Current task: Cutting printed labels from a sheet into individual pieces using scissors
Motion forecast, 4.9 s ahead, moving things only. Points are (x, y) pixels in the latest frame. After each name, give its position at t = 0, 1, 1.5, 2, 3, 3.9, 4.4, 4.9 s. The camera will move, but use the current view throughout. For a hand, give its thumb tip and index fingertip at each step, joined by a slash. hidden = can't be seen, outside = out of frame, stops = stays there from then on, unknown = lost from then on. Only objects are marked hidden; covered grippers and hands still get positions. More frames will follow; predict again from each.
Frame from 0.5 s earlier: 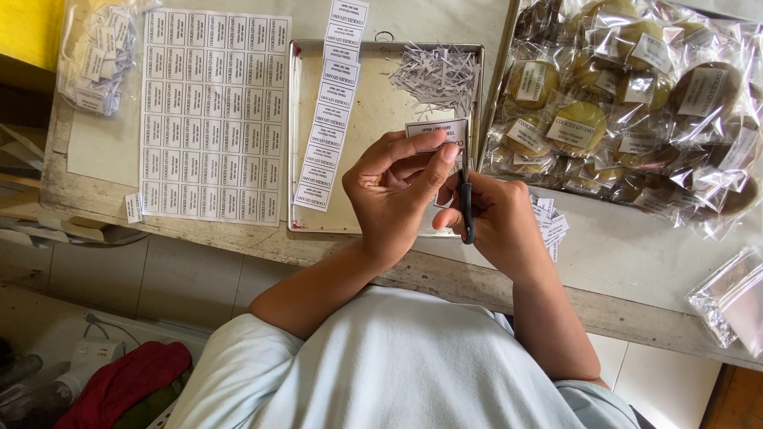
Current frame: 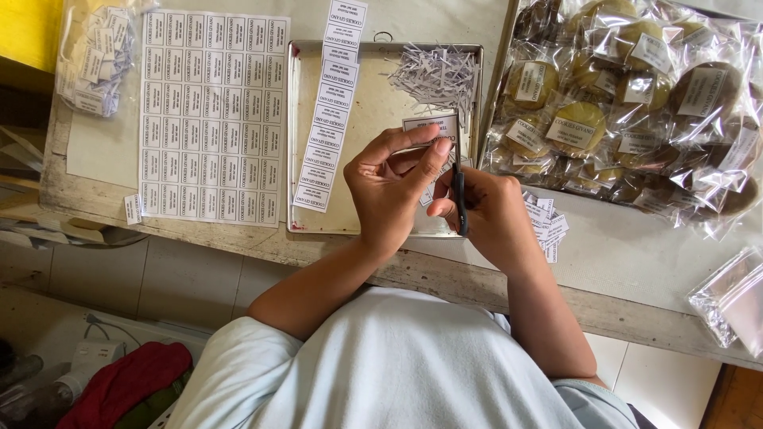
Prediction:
black-handled scissors: (459, 185) (482, 175) (455, 191) (459, 191) (464, 192) (468, 188) (469, 186) (481, 162)
small white printed label: (430, 127) (448, 137) (443, 132) (447, 132) (447, 130) (456, 140) (455, 143) (435, 134)
left hand: (445, 148)/(432, 128) (440, 148)/(442, 136) (444, 151)/(437, 128) (451, 154)/(439, 128) (451, 154)/(439, 126) (460, 163)/(447, 137) (460, 165)/(448, 139) (435, 152)/(430, 128)
right hand: (422, 207)/(436, 203) (441, 200)/(450, 179) (423, 233)/(439, 209) (426, 229)/(439, 209) (431, 219)/(441, 207) (435, 218)/(451, 209) (435, 211)/(454, 210) (442, 183)/(449, 173)

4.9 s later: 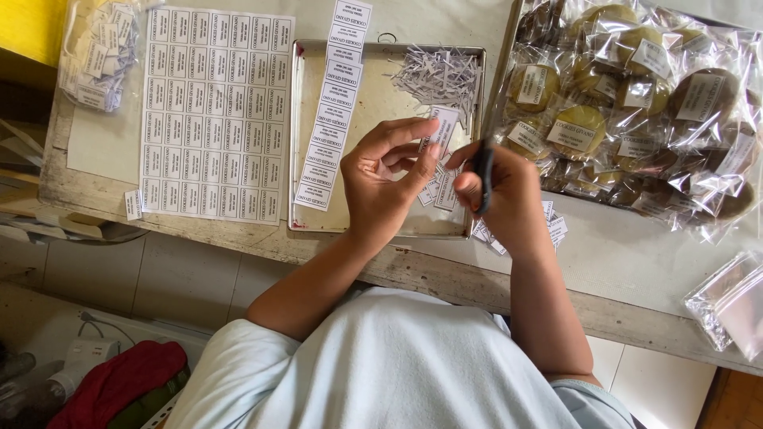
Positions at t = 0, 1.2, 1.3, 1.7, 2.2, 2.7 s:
black-handled scissors: (484, 161) (457, 190) stops
left hand: (438, 150)/(434, 126) (447, 149)/(442, 131) stops
right hand: (445, 181)/(451, 172) (424, 226)/(439, 204) (425, 227)/(440, 205) (429, 225)/(442, 205) (432, 223)/(443, 207) (430, 218)/(442, 204)

